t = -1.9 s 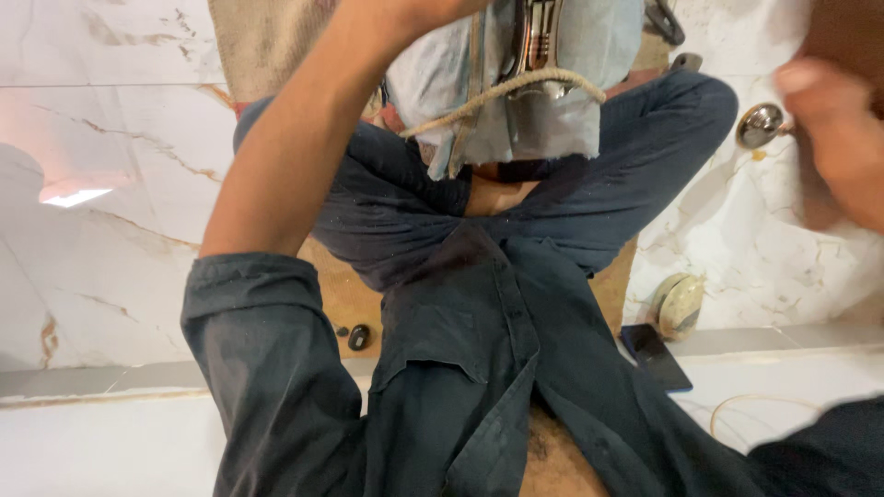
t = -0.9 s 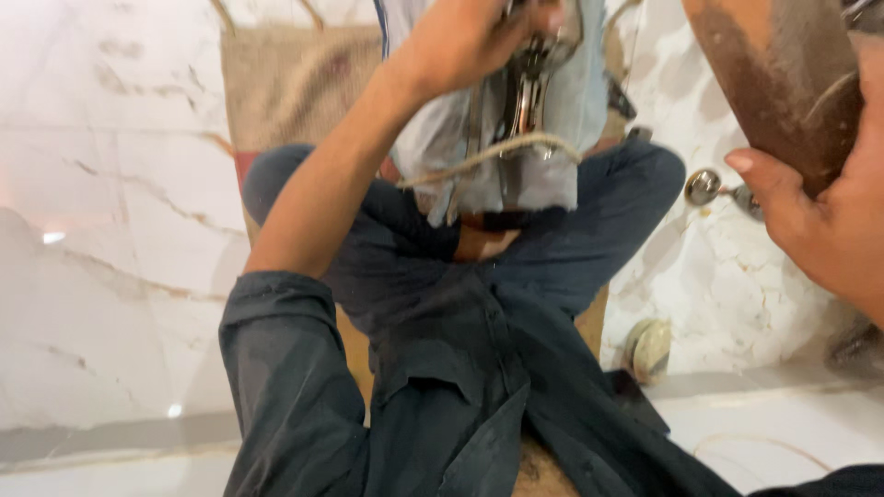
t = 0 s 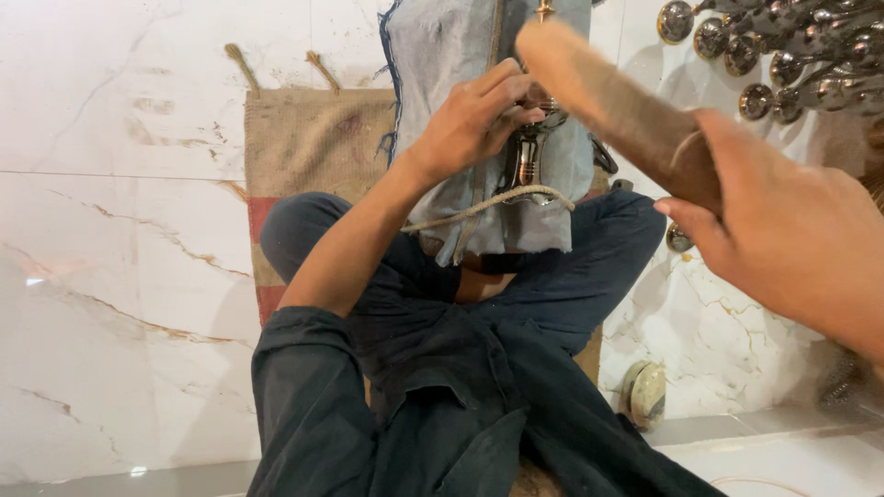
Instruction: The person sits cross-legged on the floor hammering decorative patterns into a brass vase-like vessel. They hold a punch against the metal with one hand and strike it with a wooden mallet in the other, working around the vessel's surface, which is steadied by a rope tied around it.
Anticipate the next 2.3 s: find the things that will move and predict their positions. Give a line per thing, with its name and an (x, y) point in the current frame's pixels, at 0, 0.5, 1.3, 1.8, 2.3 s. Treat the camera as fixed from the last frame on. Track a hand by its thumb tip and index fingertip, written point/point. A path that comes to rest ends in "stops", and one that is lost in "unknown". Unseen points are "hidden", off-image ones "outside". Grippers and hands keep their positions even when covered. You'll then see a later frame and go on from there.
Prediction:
wooden mallet stick: (649, 131) (732, 117) (612, 144) (618, 148) (656, 133)
dark metal punch: (532, 94) (521, 69) (490, 114) hidden hidden
left hand: (538, 114)/(538, 86) (537, 95)/(539, 58) (504, 107)/(494, 109) (517, 21)/(517, 25) (609, 51)/(601, 47)
right hand: (661, 205)/(719, 114) (680, 197)/(752, 105) (647, 219)/(686, 128) (612, 138)/(615, 103) (637, 137)/(665, 99)

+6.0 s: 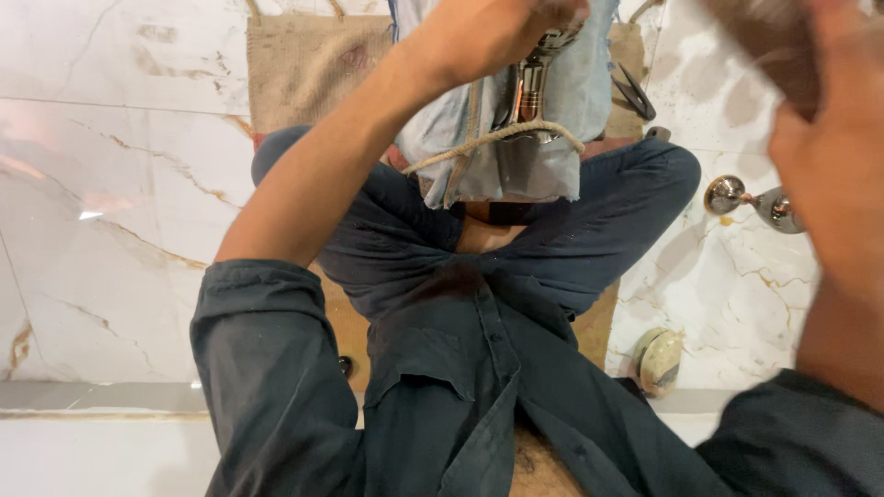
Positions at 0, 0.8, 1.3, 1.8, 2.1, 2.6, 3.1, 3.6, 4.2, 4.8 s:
wooden mallet stick: (776, 48) (744, 80) (832, 40) (688, 9) (758, 11) outside outside outside outside (652, 190)
dark metal punch: hidden hidden outside outside outside outside outside outside (483, 4) outside
right hand: (767, 108)/(781, 95) (716, 132)/(763, 37) (802, 104)/(829, 21) (795, 103)/outside (790, 110)/outside (785, 60)/outside (794, 53)/outside (791, 56)/outside outside (615, 224)/(681, 170)

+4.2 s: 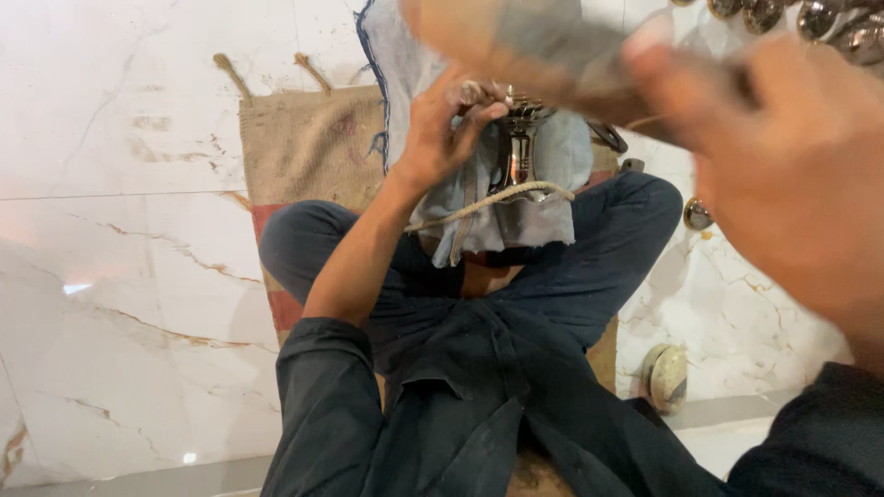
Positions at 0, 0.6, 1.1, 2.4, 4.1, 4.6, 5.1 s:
wooden mallet stick: (580, 66) (642, 239) (611, 347) (613, 295) (816, 144) (797, 148) (819, 137)
dark metal punch: (472, 97) (290, 92) (307, 116) (591, 64) (567, 91) (555, 98) hidden
shiny brass vase: (525, 110) (525, 110) (534, 91) (532, 115) stops
left hand: (494, 114)/(490, 97) (318, 92)/(284, 78) (327, 109)/(296, 96) (591, 86)/(575, 75) (560, 102)/(562, 89) (553, 110)/(559, 96) (552, 98)/(547, 87)
right hand: (719, 121)/(621, 77) (610, 266)/(662, 215) (539, 213)/(543, 201) (600, 300)/(619, 266) (749, 154)/(769, 135) (749, 164)/(766, 113) (769, 160)/(791, 137)

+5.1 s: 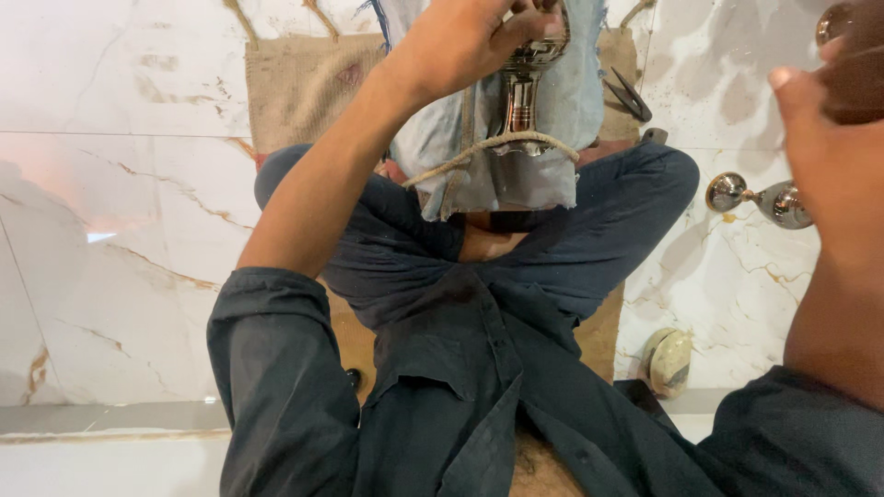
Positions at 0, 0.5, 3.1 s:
wooden mallet stick: (854, 76) (808, 53) (733, 83)
left hand: (547, 23)/(543, 10) (534, 38)/(529, 15) unknown
right hand: (796, 111)/(826, 84) (760, 98)/(760, 26) (695, 88)/(762, 24)

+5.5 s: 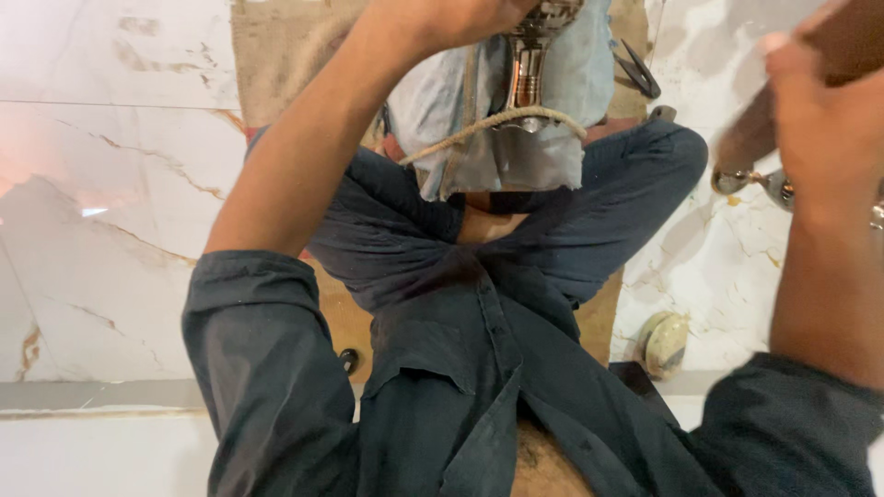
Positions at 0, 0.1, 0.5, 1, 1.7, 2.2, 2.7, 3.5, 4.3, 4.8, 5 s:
wooden mallet stick: (822, 62) (783, 16) (733, 4) (744, 49) (586, 227) (633, 310) (633, 310) (633, 310) (573, 213) (745, 60) (743, 31)
dark metal punch: hidden hidden hidden hidden (386, 76) (489, 90) (485, 102) outside outside outside outside
shiny brass vase: (539, 21) (539, 21) (539, 21) (539, 21) (539, 21) outside (538, 52) (566, 141) (557, 119) stops
beige rope loop: (497, 119) (497, 119) (497, 119) (497, 119) (497, 119) (511, 105) (516, 98) (518, 79) stops
right hand: (766, 76)/(793, 15) (806, 67)/(826, 22) (806, 74)/(818, 54) (763, 115)/(779, 22) (566, 237)/(601, 190) (550, 140)/(569, 116) (537, 170)/(540, 170) (557, 280)/(567, 261) (560, 242)/(595, 175) (681, 98)/(746, 53) (682, 87)/(744, 36)

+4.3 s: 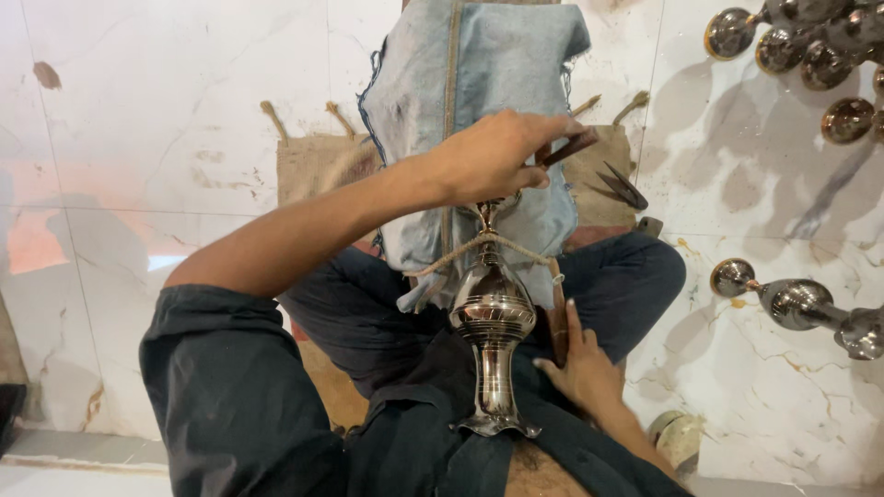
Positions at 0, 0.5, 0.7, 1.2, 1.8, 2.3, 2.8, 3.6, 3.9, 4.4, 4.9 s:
wooden mallet stick: (558, 329) (691, 225) (687, 200) (721, 208) (765, 171) (783, 152) (720, 120) (651, 128) (632, 110) (757, 100) (564, 126)
dark metal punch: (564, 150) (577, 174) (572, 172) (560, 155) (552, 161) (538, 146) (525, 151) (508, 148) (490, 155) (485, 149) (459, 161)
left hand: (547, 179)/(586, 124) (550, 194)/(582, 163) (545, 194)/(575, 161) (539, 184)/(581, 136) (536, 188)/(551, 153) (526, 174)/(551, 125) (517, 183)/(534, 136) (503, 175)/(516, 135) (498, 184)/(498, 149) (490, 177)/(496, 142) (481, 184)/(470, 158)
right hand: (541, 360)/(574, 300) (629, 259)/(684, 226) (631, 248)/(682, 211) (659, 245)/(740, 205) (672, 221)/(722, 177) (690, 211)/(779, 156) (685, 190)/(718, 113) (681, 170)/(713, 90) (669, 182)/(666, 100) (660, 165)/(681, 123) (631, 159)/(568, 87)

